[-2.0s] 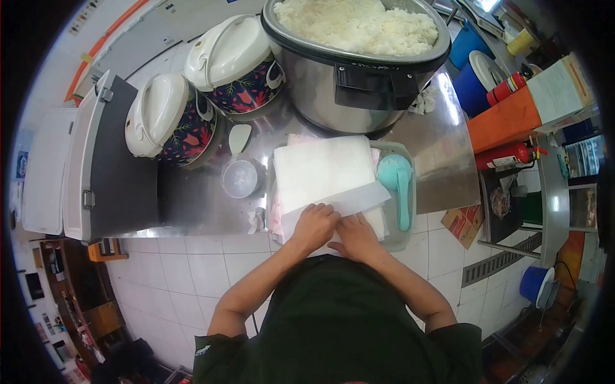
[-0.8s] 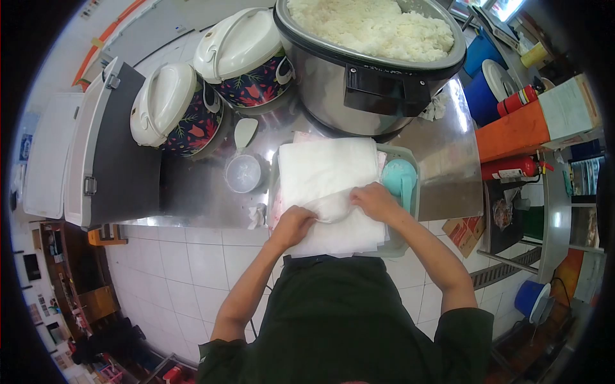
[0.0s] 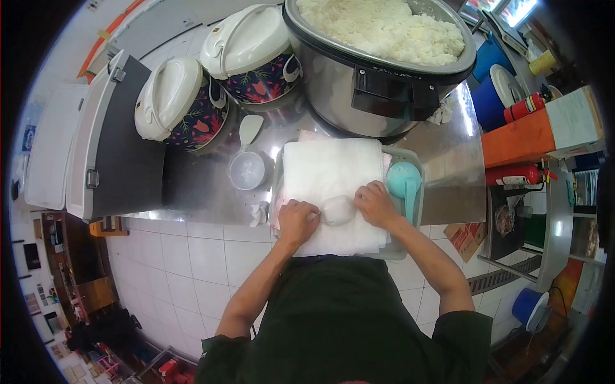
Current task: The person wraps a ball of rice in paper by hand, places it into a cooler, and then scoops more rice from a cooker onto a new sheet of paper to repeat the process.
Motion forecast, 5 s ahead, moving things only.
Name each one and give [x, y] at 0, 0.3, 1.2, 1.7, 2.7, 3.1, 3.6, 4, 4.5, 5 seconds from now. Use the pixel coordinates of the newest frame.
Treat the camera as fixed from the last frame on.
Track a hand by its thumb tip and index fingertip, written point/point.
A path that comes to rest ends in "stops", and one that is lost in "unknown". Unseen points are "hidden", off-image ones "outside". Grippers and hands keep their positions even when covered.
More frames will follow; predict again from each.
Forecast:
rice ball wrapped in white paper: [337, 210] [338, 210] [338, 212] [331, 244] [135, 331] [94, 280] [44, 214] [103, 148] [144, 150] [144, 154]
left hand: [317, 212]/[314, 211] [316, 215]/[318, 213] [317, 215]/[315, 207] [312, 238]/[306, 233] [140, 319]/[136, 310] [99, 272]/[97, 266] [53, 234]/[50, 207] [44, 216]/[43, 190] stops
right hand: [361, 202]/[359, 202] [362, 207]/[360, 206] [358, 203]/[353, 197] [351, 230]/[345, 226] [140, 308]/[136, 313] [107, 272]/[102, 255] [59, 223]/[49, 201] [108, 150]/[118, 136] [150, 149]/[157, 141] [136, 153]/[141, 142]

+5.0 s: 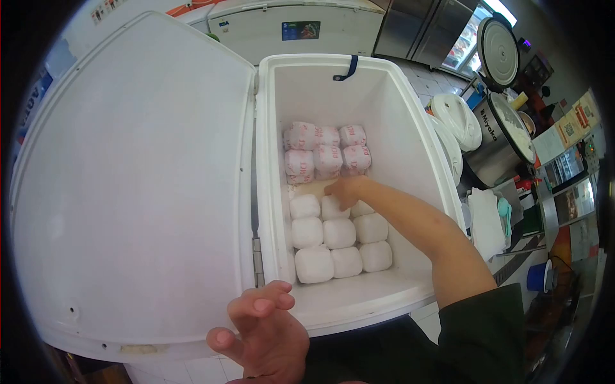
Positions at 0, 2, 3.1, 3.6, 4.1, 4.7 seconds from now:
teal plastic scoop: [504, 209] [504, 209] [495, 118] [515, 142] [511, 141] [509, 128]
left hand: outside/[215, 334] [563, 308]/[576, 292] [515, 163]/[507, 146] stops
right hand: [341, 207]/[328, 193] [509, 220]/[513, 214] [512, 117]/[510, 116] [528, 143]/[526, 138] [526, 140]/[524, 139] [523, 130]/[520, 124]

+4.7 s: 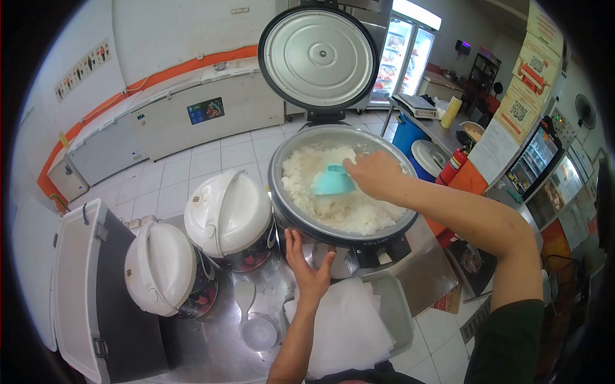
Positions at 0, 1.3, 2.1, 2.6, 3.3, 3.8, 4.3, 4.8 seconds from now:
teal plastic scoop: [334, 180] [339, 177] [342, 196] [343, 176] [336, 206] [337, 206] [332, 205] [344, 189]
right hand: [359, 173]/[348, 163] [359, 170]/[355, 160] [367, 191]/[371, 199] [370, 172]/[363, 162] [361, 198]/[363, 192] [360, 197]/[360, 189] [360, 199]/[361, 196] [376, 194]/[368, 199]

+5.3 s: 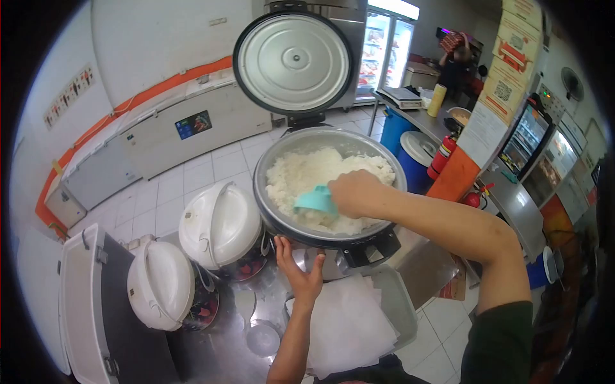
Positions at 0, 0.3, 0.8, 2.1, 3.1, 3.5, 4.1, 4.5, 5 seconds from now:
teal plastic scoop: [316, 201] [322, 209] [323, 201] [318, 208] [338, 169] [386, 310] [347, 324] [351, 320] [341, 327]
molded ball of white rice: hidden hidden hidden hidden [330, 169] [392, 311] [359, 322] [342, 326] [342, 326]
right hand: [344, 196]/[344, 194] [346, 203]/[353, 196] [346, 188]/[353, 194] [349, 204]/[350, 199] [363, 181]/[358, 187] [393, 324]/[382, 310] [364, 334]/[364, 319] [371, 330]/[371, 313] [362, 336]/[360, 321]

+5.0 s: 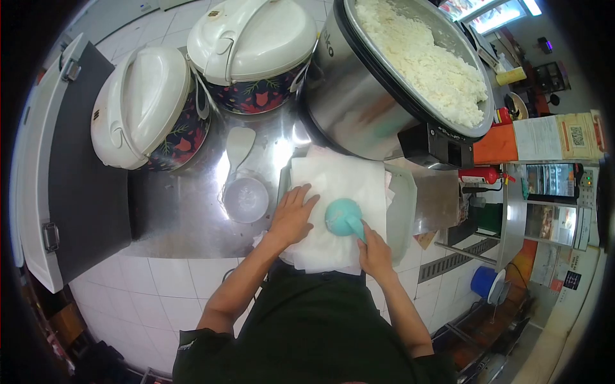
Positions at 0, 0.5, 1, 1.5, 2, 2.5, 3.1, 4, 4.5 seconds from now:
teal plastic scoop: [345, 218] [345, 218] [345, 214] [408, 191] stops
white paper sheet for wrapping rice: [336, 211] [336, 211] [336, 211] [336, 211] [336, 211] [336, 210] [334, 208] [331, 198] [340, 208]
left hand: [309, 222]/[317, 194] [349, 185]/[352, 182] [348, 190]/[355, 181] [293, 264]/[309, 246] [300, 253]/[301, 251] [309, 265]/[308, 264] [300, 238]/[300, 240] [327, 191]/[318, 174] [345, 204]/[341, 201]
right hand: [361, 238]/[365, 220] [352, 231]/[363, 226] [352, 227]/[362, 218] [408, 206]/[407, 204] [396, 247]/[403, 234] [376, 255]/[377, 253] [383, 223]/[382, 222] [337, 262]/[339, 232] [340, 259]/[343, 232]

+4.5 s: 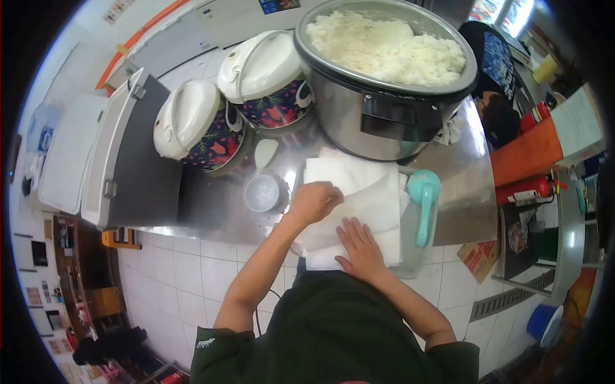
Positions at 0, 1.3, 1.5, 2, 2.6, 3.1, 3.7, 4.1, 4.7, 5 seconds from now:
white paper sheet for wrapping rice: [354, 211] [356, 220] [355, 222] [353, 222] [347, 222] [349, 226] [350, 223] [346, 230] [328, 222] [295, 224]
left hand: [340, 197]/[338, 194] [354, 232]/[355, 229] [353, 235]/[354, 231] [341, 248]/[347, 236] [330, 223]/[325, 213] [331, 232]/[330, 232] [328, 234]/[331, 223] [333, 232]/[333, 224] [307, 216]/[304, 208] [253, 233]/[263, 211]
right hand: [340, 256]/[340, 226] [344, 261]/[349, 238] [362, 264]/[362, 248] [379, 226]/[374, 224] [368, 213]/[370, 202] [374, 220]/[372, 220] [378, 225]/[372, 216] [369, 223]/[367, 218] [347, 217]/[344, 211] [305, 222]/[302, 218]

